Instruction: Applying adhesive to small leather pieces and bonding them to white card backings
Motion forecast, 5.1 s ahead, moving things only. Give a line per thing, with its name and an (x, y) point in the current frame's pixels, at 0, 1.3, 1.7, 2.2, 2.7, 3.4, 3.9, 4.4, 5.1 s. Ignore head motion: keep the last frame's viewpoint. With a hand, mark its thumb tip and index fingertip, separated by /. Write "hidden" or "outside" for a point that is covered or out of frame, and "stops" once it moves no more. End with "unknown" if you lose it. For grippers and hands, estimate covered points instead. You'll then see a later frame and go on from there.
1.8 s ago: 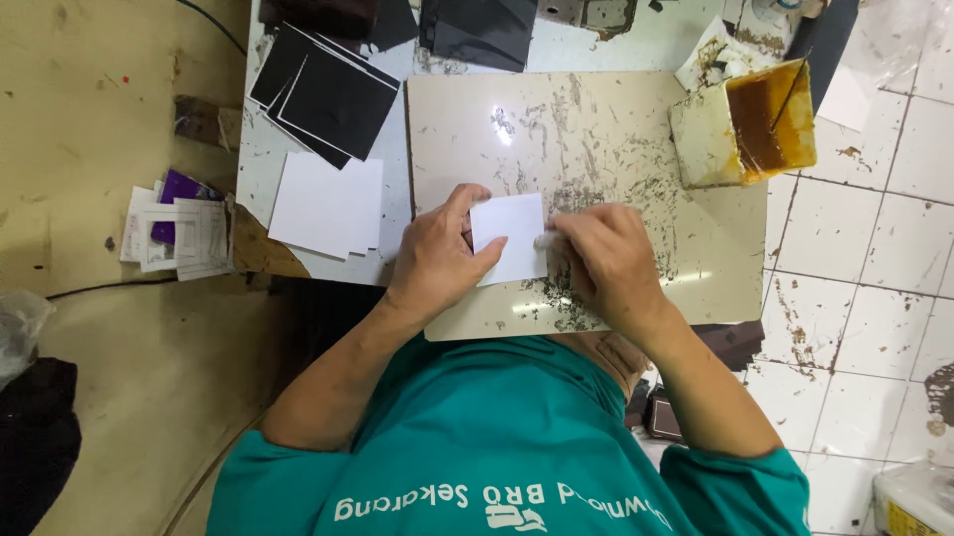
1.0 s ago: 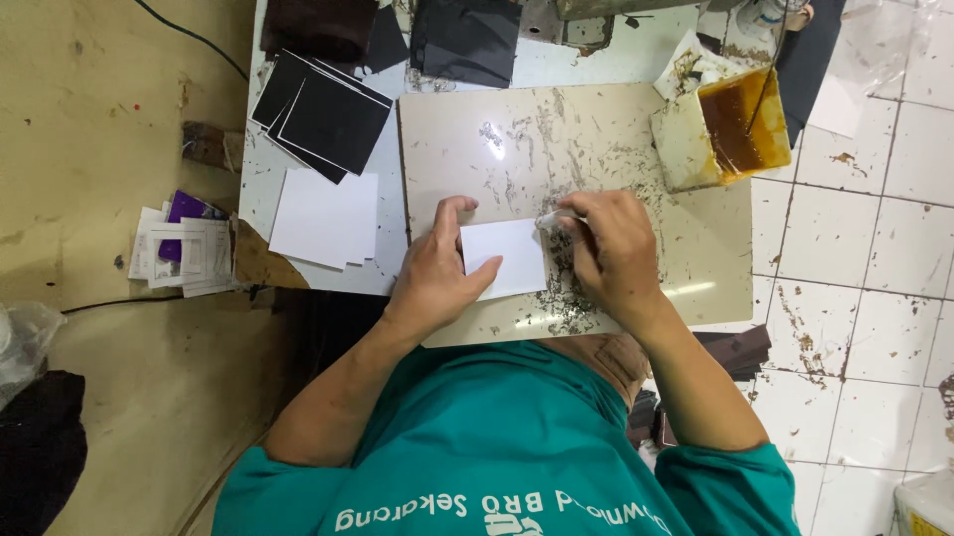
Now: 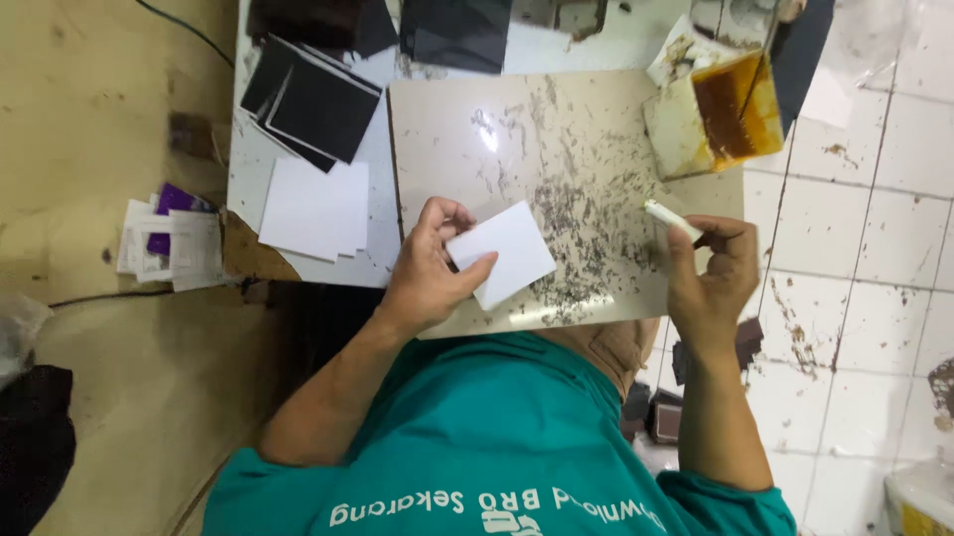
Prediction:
white glue applicator stick: (674, 220) (648, 207) stops
black leather square: hidden hidden (535, 232) (520, 283) (506, 254) stops
left hand: (494, 258)/(468, 218) (459, 56)/(455, 36) (505, 239)/(522, 237) (490, 272)/(485, 281) (481, 241)/(471, 257) (479, 240)/(466, 257) (472, 241)/(455, 240) (491, 266)/(482, 225) (490, 265)/(482, 222)
right hand: (674, 228)/(694, 228) (646, 222)/(668, 209) (611, 273)/(626, 239) (530, 264)/(564, 241) (525, 232)/(559, 212) (532, 231)/(554, 209) (532, 231)/(553, 207) (532, 231)/(553, 208) (543, 227)/(569, 199)

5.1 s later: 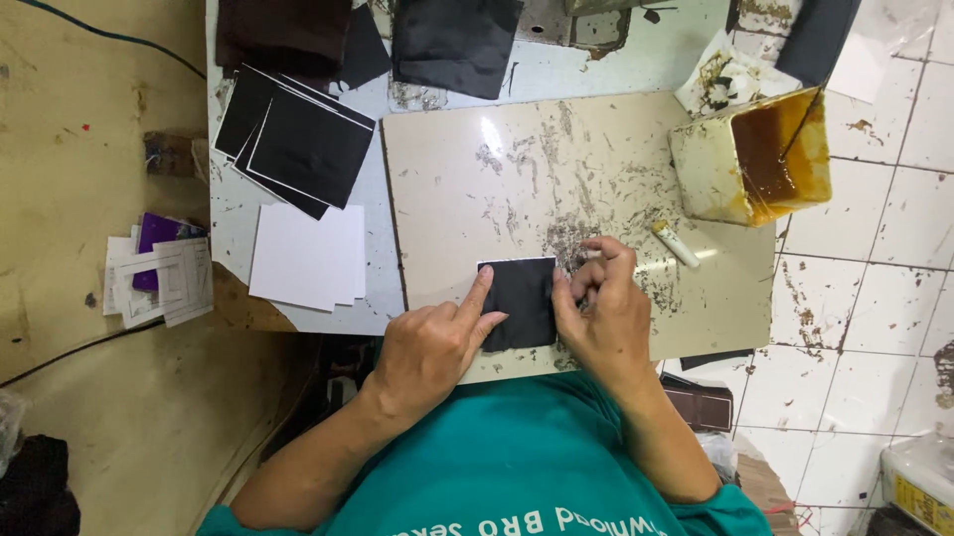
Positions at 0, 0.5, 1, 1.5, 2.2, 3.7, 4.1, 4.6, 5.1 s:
white square card: (516, 262) (517, 297) hidden hidden hidden hidden hidden hidden (514, 266)
black leather square: (517, 304) (517, 308) (513, 318) (507, 314) (519, 308) (506, 335) (508, 331) (527, 308) (519, 316)
left hand: (500, 320)/(491, 273) (480, 311)/(487, 271) (446, 303)/(481, 276) (443, 301)/(480, 285) (569, 411)/(562, 288) (332, 372)/(349, 340) (360, 338)/(342, 288) (347, 341)/(323, 288) (506, 334)/(481, 271)
right hand: (558, 275)/(587, 247) (571, 252)/(634, 198) (492, 286)/(545, 215) (473, 350)/(496, 275) (554, 256)/(585, 189) (395, 268)/(395, 180) (439, 304)/(443, 213) (400, 354)/(397, 252) (699, 292)/(637, 193)

